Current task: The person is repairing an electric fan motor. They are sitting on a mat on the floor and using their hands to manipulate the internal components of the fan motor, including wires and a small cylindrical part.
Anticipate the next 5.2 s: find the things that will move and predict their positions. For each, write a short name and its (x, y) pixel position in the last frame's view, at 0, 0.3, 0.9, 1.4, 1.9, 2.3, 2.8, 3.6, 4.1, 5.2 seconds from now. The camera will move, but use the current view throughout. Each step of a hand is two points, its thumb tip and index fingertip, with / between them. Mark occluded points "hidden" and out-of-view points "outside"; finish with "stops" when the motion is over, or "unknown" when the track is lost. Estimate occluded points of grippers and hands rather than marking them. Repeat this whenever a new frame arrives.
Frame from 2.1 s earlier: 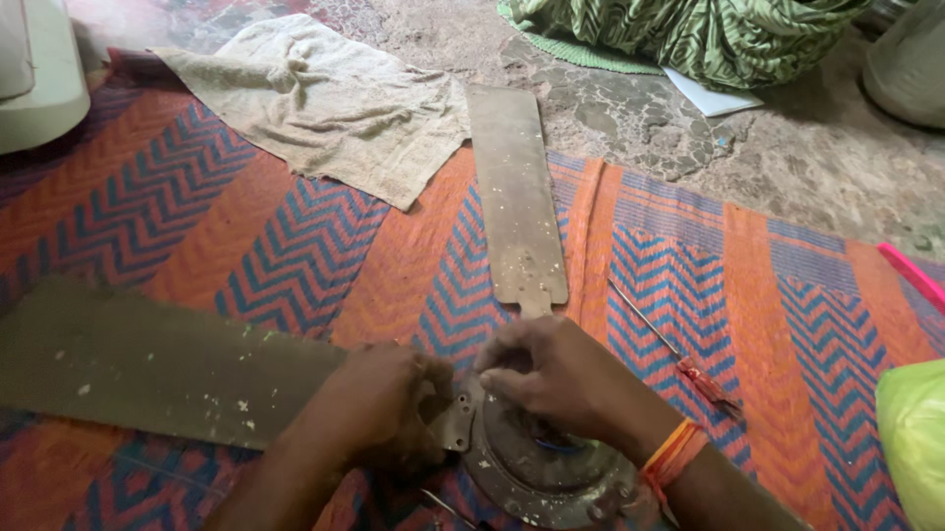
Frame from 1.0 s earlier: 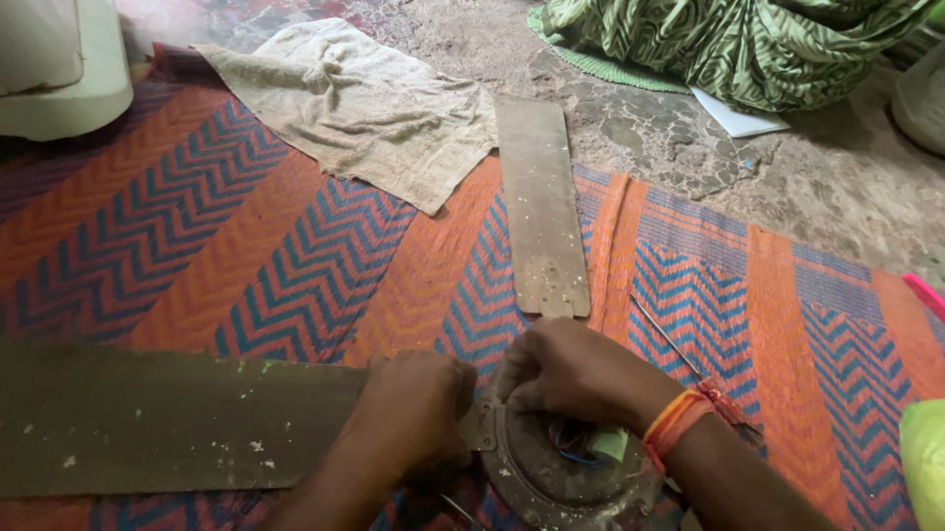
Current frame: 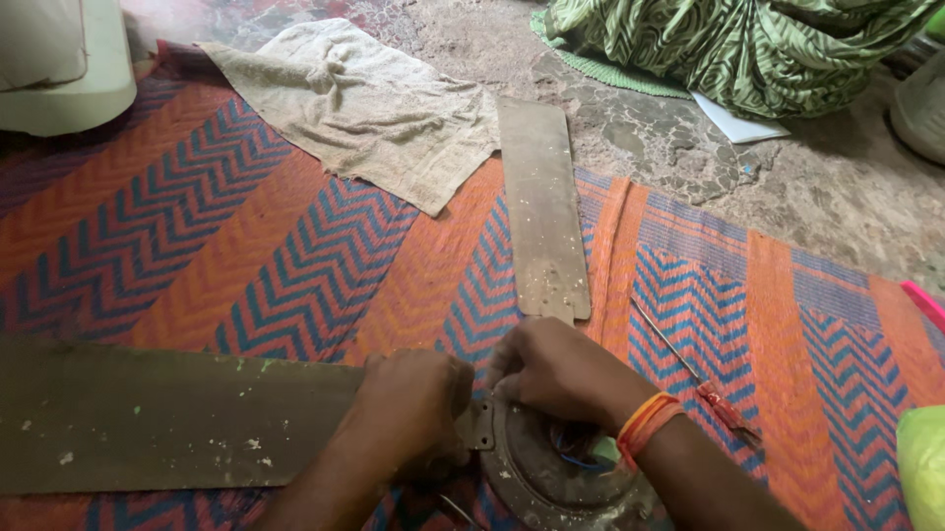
paint-speckled olive-brown metal fan blade: (189, 420) (191, 421) (192, 428) (204, 425) (215, 424) (219, 423) stops
left hand: (448, 451)/(450, 414) (449, 446)/(455, 413) (458, 438)/(461, 405) (462, 427)/(463, 410) (461, 439)/(464, 408) (458, 435)/(458, 410) (468, 436)/(467, 417) (467, 448)/(461, 412) (465, 441)/(460, 418) (471, 424)/(483, 388)
right hand: (507, 394)/(499, 386) (500, 408)/(489, 396) (494, 410)/(498, 401) (486, 398)/(499, 394) (503, 408)/(492, 395) (490, 412)/(499, 401) (489, 403)/(494, 386) (496, 413)/(496, 407) (485, 396)/(503, 389) (502, 408)/(500, 398)

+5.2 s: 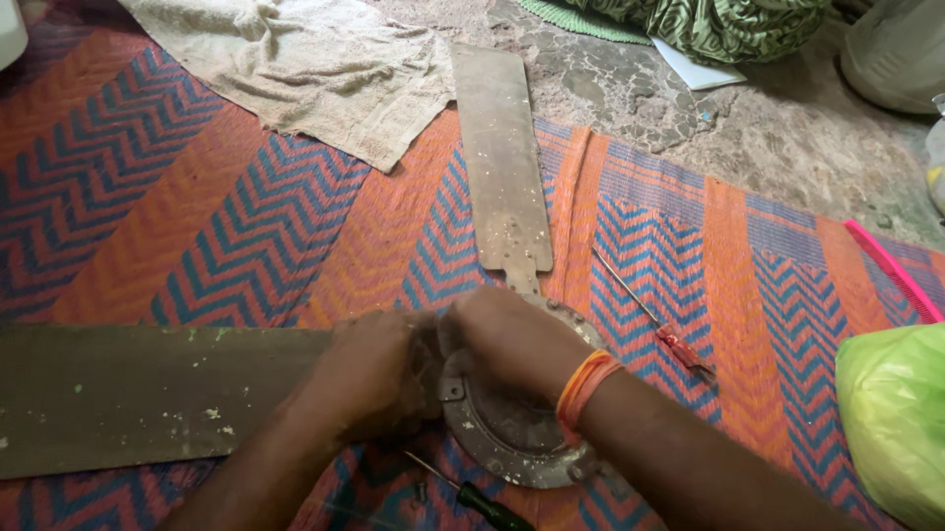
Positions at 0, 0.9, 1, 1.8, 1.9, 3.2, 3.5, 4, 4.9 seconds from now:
paint-speckled olive-brown metal fan blade: (151, 395) (149, 396) (150, 394) (148, 398) (148, 395) (147, 398) (144, 398) (142, 399) (117, 397)
left hand: (428, 378)/(439, 342) (424, 376)/(424, 363) (422, 387)/(415, 367) (429, 395)/(426, 358) (428, 397)/(422, 363) (429, 416)/(429, 349) (425, 411)/(419, 368) (421, 417)/(419, 378) (402, 331)/(405, 326)
right hand: (459, 359)/(457, 350) (448, 357)/(458, 345) (446, 359)/(460, 347) (460, 361)/(461, 354) (465, 362)/(463, 357) (461, 358)/(453, 353) (451, 363)/(456, 348) (449, 367)/(452, 343) (438, 365)/(433, 340)

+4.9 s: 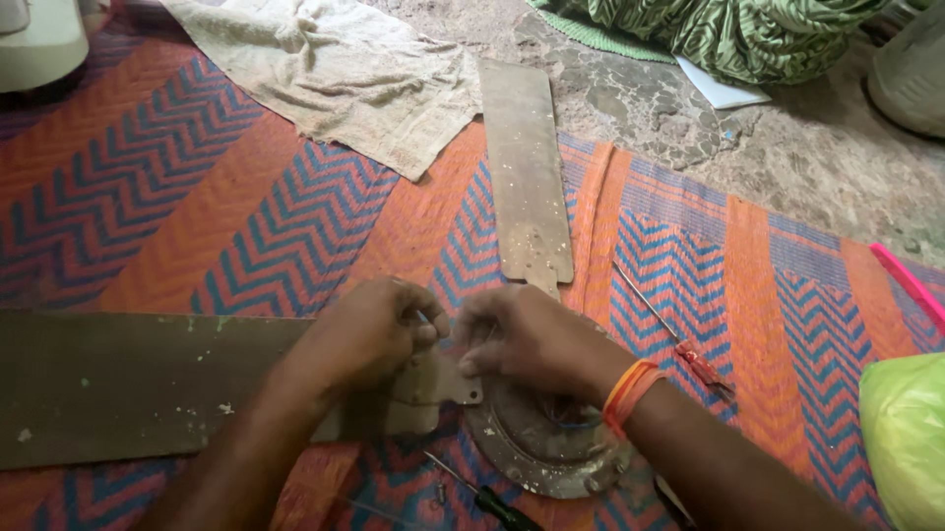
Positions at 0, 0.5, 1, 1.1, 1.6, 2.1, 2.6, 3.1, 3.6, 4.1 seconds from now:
paint-speckled olive-brown metal fan blade: (168, 386) (174, 381) (162, 404) (163, 416) (170, 410) (170, 369) (171, 397) (170, 392) (174, 367) (179, 357)
left hand: (432, 337)/(434, 333) (403, 465)/(447, 319) (392, 467)/(447, 362) (392, 477)/(447, 371) (395, 460)/(434, 368) (393, 446)/(442, 357) (392, 456)/(443, 356) (390, 452)/(449, 337) (396, 435)/(456, 330) (414, 380)/(459, 325)
right hand: (467, 372)/(462, 347) (463, 350)/(473, 352) (471, 375)/(476, 362) (473, 380)/(477, 363) (471, 364)/(478, 355) (469, 365)/(475, 353) (470, 369)/(473, 353) (464, 367)/(472, 348) (471, 364)/(474, 353) (467, 357)/(473, 347)

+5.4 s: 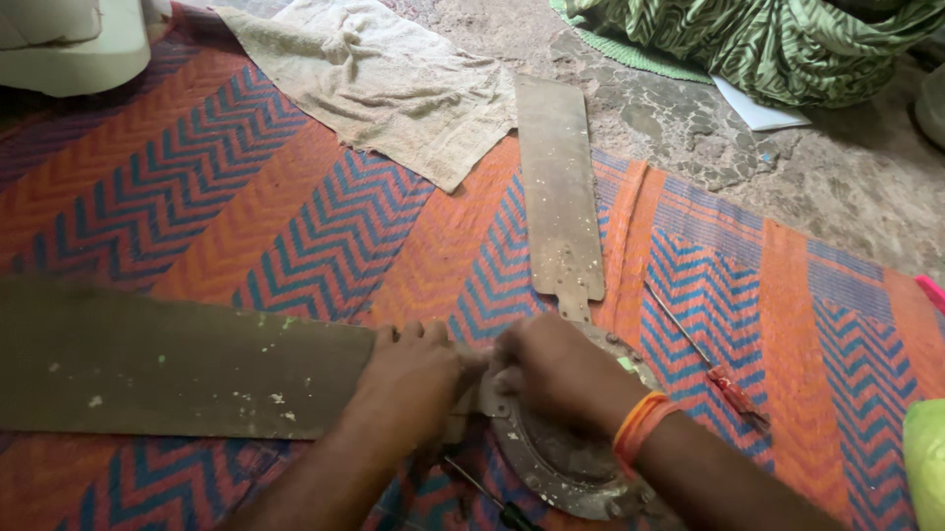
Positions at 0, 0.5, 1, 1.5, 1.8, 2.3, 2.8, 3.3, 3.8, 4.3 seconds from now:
paint-speckled olive-brown metal fan blade: (224, 372) (220, 374) (211, 389) (210, 395) (211, 394) (217, 386) (226, 390) (229, 398) stops
left hand: (418, 457)/(474, 378) (447, 423)/(491, 354) (456, 458)/(485, 365) (473, 387)/(483, 382) (487, 383)/(481, 379) (488, 374)/(493, 369) (499, 376)/(497, 359) (501, 375)/(497, 365) (505, 376)/(495, 364) (488, 380)/(505, 368)
right hand: (501, 385)/(506, 374) (500, 383)/(509, 375) (495, 374)/(503, 373) (492, 389)/(502, 349) (502, 393)/(500, 351) (542, 359)/(538, 322) (542, 364)/(540, 335) (526, 372)/(517, 352) (523, 392)/(515, 348) (513, 384)/(504, 343)

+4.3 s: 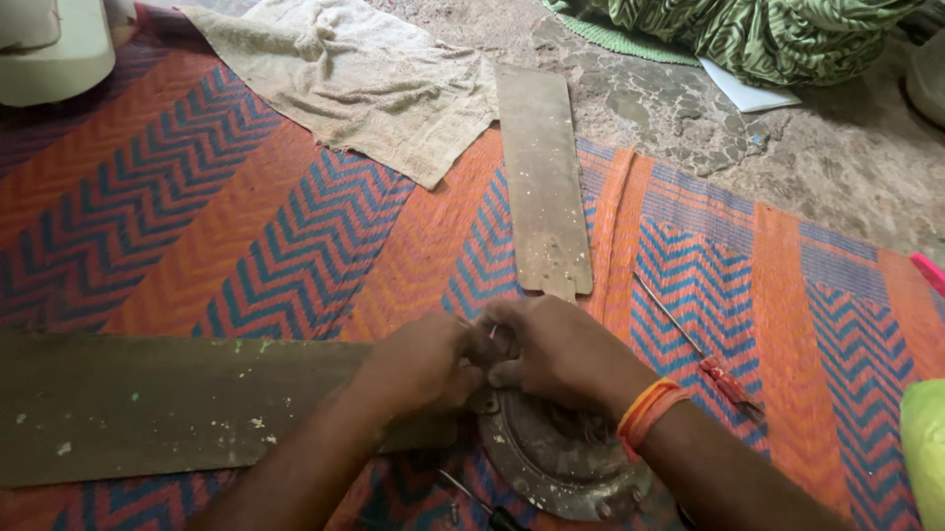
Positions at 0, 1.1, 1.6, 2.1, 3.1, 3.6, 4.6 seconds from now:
paint-speckled olive-brown metal fan blade: (207, 404) (213, 404) (211, 403) (212, 405) (229, 364) (230, 362) (234, 357)
left hand: (474, 377)/(492, 364) (484, 373)/(478, 342) (484, 381)/(475, 356) (481, 386)/(475, 348) (423, 450)/(464, 371) (423, 448)/(466, 368) (455, 406)/(477, 359)
right hand: (499, 381)/(489, 339) (481, 376)/(496, 358) (484, 385)/(507, 370) (498, 376)/(498, 364) stops

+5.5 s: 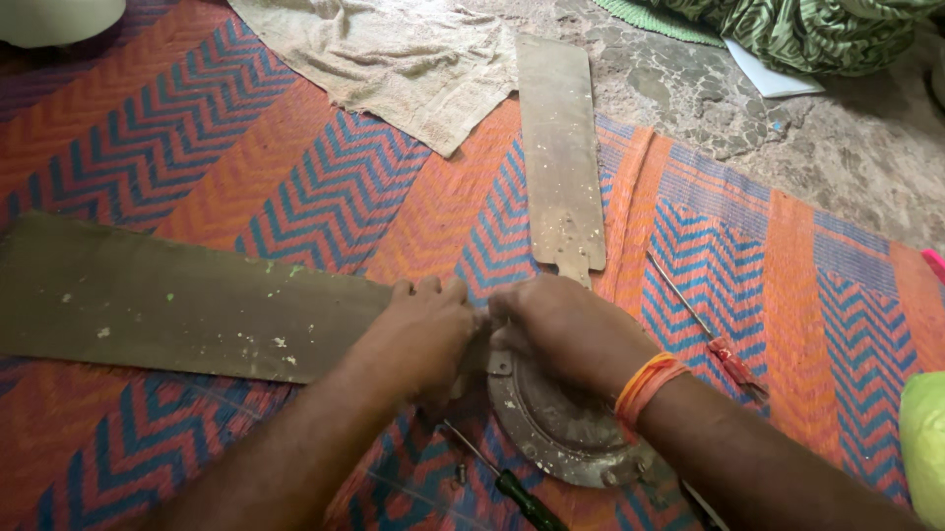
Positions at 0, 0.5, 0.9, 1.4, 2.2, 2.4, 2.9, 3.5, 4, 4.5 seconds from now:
paint-speckled olive-brown metal fan blade: (238, 314) (214, 314) (214, 319) (229, 300) (237, 280) (238, 287) (237, 287) (231, 291) (232, 292) (239, 294)
left hand: (434, 403)/(475, 333) (414, 415)/(474, 324) (413, 421)/(483, 326) (420, 424)/(491, 328) (447, 367)/(470, 339) (451, 361)/(475, 333) (445, 369)/(471, 336) (490, 392)/(491, 323) (506, 342)/(502, 324) (516, 326)/(498, 322)
right hand: (495, 342)/(500, 321) (495, 320)/(501, 329) (501, 337)/(497, 329) (510, 340)/(509, 334) (504, 344)/(513, 336) (509, 348)/(507, 339) (508, 348)/(501, 336) (506, 338)/(505, 333) (527, 299)/(514, 296) (529, 295)/(513, 294)

